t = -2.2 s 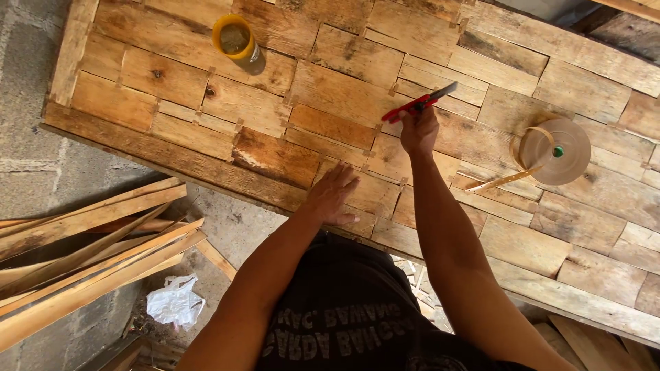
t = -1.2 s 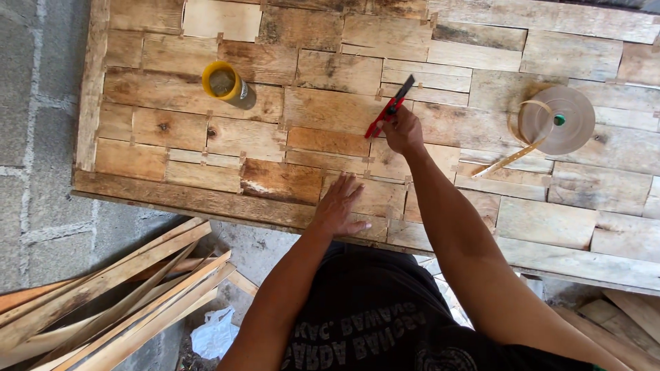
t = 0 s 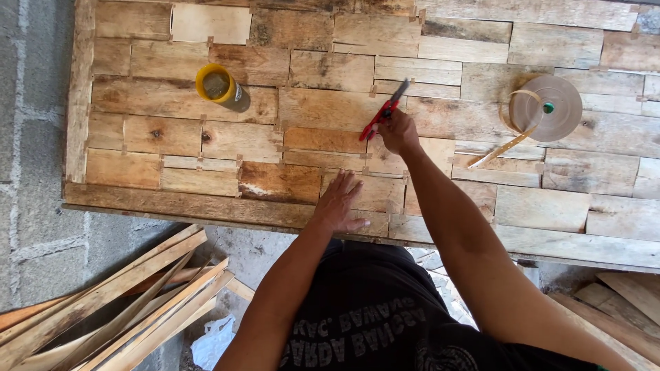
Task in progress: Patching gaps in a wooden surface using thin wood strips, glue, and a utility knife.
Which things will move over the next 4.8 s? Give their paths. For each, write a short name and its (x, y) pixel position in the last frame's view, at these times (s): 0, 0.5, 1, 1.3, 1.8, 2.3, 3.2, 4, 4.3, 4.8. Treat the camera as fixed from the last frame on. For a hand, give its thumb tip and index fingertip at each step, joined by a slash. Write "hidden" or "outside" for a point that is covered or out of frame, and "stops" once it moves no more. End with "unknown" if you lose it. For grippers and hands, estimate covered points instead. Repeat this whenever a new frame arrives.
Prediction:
red utility knife: (386, 109) (393, 115) (420, 148) (412, 183) (417, 208) (410, 235) (356, 177) (355, 161) (358, 143) (356, 144)
left hand: (366, 226)/(360, 180) (368, 223)/(360, 180) (370, 230)/(360, 189) (364, 251)/(361, 208) (349, 257)/(348, 215) (313, 238)/(295, 203) (314, 241)/(299, 205) (315, 241)/(294, 202) stops
right hand: (375, 126)/(382, 119) (383, 134)/(390, 125) (403, 157)/(410, 151) (406, 193)/(405, 191) (406, 212)/(409, 210) (391, 235)/(395, 232) (342, 188)/(348, 183) (341, 171)/(348, 166) (345, 152)/(349, 147) (344, 157)/(350, 151)

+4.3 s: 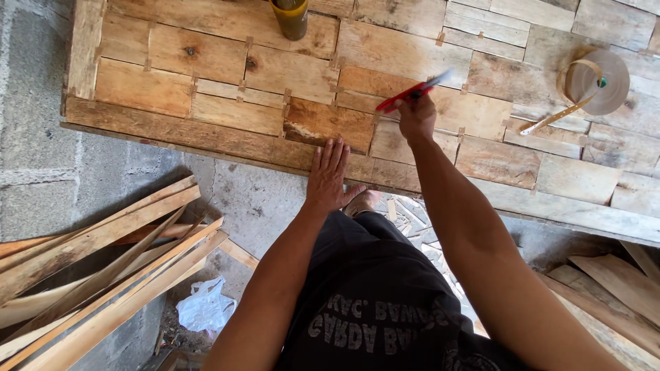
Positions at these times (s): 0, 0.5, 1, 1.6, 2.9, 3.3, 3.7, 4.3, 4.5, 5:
red utility knife: (415, 92) (411, 94) (416, 103) (369, 81) (375, 78) (320, 105) (341, 90) (383, 48) (374, 47) (362, 45)
left hand: (366, 186)/(345, 144) (366, 185)/(344, 142) (365, 189)/(346, 143) (365, 180)/(345, 142) (361, 186)/(343, 146) (322, 183)/(295, 153) (313, 185)/(288, 158) (308, 146)/(275, 131) (308, 142)/(276, 128) (310, 140)/(275, 126)
right hand: (398, 101)/(403, 96) (395, 106)/(402, 102) (400, 114)/(406, 110) (353, 91)/(356, 89) (358, 85)/(367, 81) (308, 120)/(313, 115) (325, 100)/(330, 97) (364, 60)/(374, 57) (360, 68)/(369, 61) (350, 62)/(356, 58)

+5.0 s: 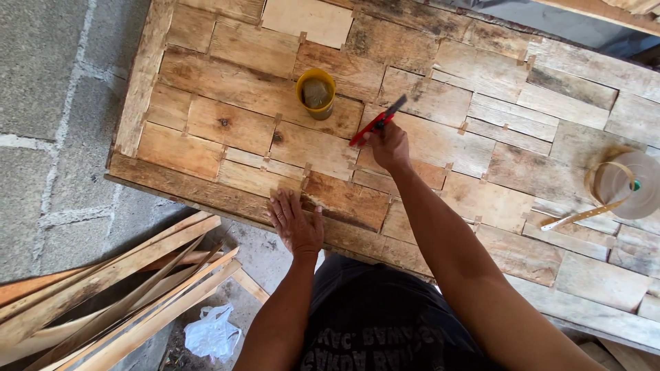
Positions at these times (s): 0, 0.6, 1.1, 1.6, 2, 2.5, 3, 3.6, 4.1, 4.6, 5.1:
red utility knife: (378, 121) (398, 83) (401, 93) (405, 98) (406, 95) (400, 93) (408, 92) (404, 95) (418, 107) stops
yellow cup with sponge: (316, 93) (316, 93) (316, 93) (316, 93) (316, 93) (316, 93) (316, 93) (316, 93) (316, 93) (317, 103) (332, 94)
left hand: (319, 206)/(289, 189) (320, 205)/(290, 189) (341, 181)/(330, 169) (380, 146)/(367, 113) (381, 152)/(366, 119) (383, 152)/(368, 122) (382, 160)/(365, 122) (379, 167)/(363, 132) (371, 156)/(360, 144) (338, 120)/(300, 97) (353, 107)/(329, 86)
right hand: (366, 135)/(371, 131) (381, 94)/(389, 92) (384, 102)/(392, 99) (387, 101)/(392, 103) (387, 101)/(393, 101) (381, 102)/(387, 100) (389, 100)/(396, 99) (397, 112)/(396, 111) (411, 118)/(410, 117) (407, 119)/(405, 120) (406, 119)/(404, 119)

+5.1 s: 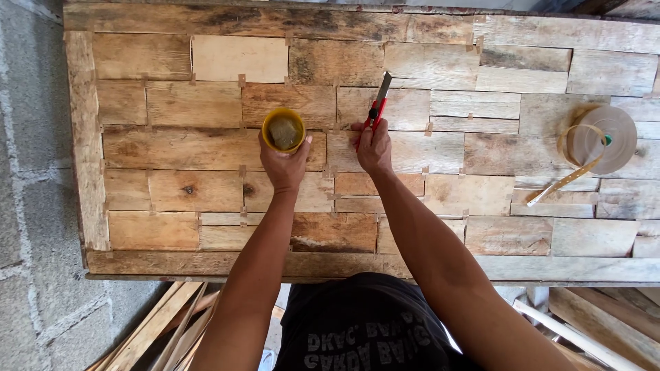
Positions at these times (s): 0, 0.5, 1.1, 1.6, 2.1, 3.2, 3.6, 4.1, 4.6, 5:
yellow cup with sponge: (284, 131) (320, 92) (322, 92) (319, 82) stops
left hand: (310, 136)/(277, 121) (342, 107)/(314, 83) (341, 114)/(308, 86) (338, 146)/(320, 121) (338, 152)/(318, 128) (333, 152)/(321, 123) (333, 155)/(320, 121) (349, 160)/(338, 143) stops
right hand: (368, 125)/(367, 124) (369, 124)/(368, 122) (370, 122)/(368, 121) (371, 122)/(368, 117) (373, 121)/(370, 117) (371, 122)/(369, 116) (371, 122)/(369, 116) (365, 120)/(368, 114) (346, 110)/(354, 105) (351, 104)/(358, 103)

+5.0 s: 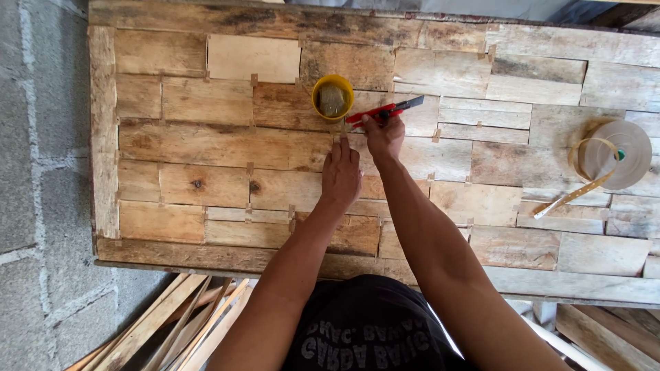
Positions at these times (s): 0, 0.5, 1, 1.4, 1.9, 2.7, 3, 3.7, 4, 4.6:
red utility knife: (386, 110) (385, 107) (432, 84) (423, 56) (421, 53) (418, 54) (419, 52) (430, 9) (410, 15) (363, 47)
left hand: (362, 172)/(349, 148) (363, 172)/(349, 145) (361, 172)/(353, 141) (364, 182)/(362, 139) stops
right hand: (366, 114)/(372, 113) (362, 116)/(370, 115) (409, 87)/(416, 85) (401, 65)/(409, 59) (401, 69)/(408, 66) (401, 73)/(407, 68) (403, 70)/(405, 67) (406, 14)/(414, 15) (388, 25)/(394, 23) (349, 64)/(354, 58)

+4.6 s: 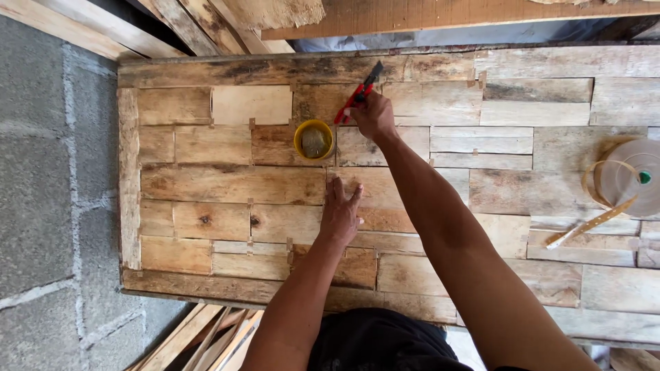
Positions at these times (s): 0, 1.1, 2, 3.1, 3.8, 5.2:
red utility knife: (359, 93) (456, 139) (470, 224) (439, 276) (442, 272) (455, 268)
left hand: (363, 217)/(359, 180) (359, 219)/(358, 182) (362, 216)/(360, 180) (292, 218)/(262, 189) (284, 221)/(258, 188) (268, 241)/(246, 212)
right hand: (347, 109)/(351, 104) (441, 157)/(445, 150) (449, 225)/(449, 225) (431, 281)/(443, 273) (433, 277)/(445, 270) (446, 273)/(458, 268)

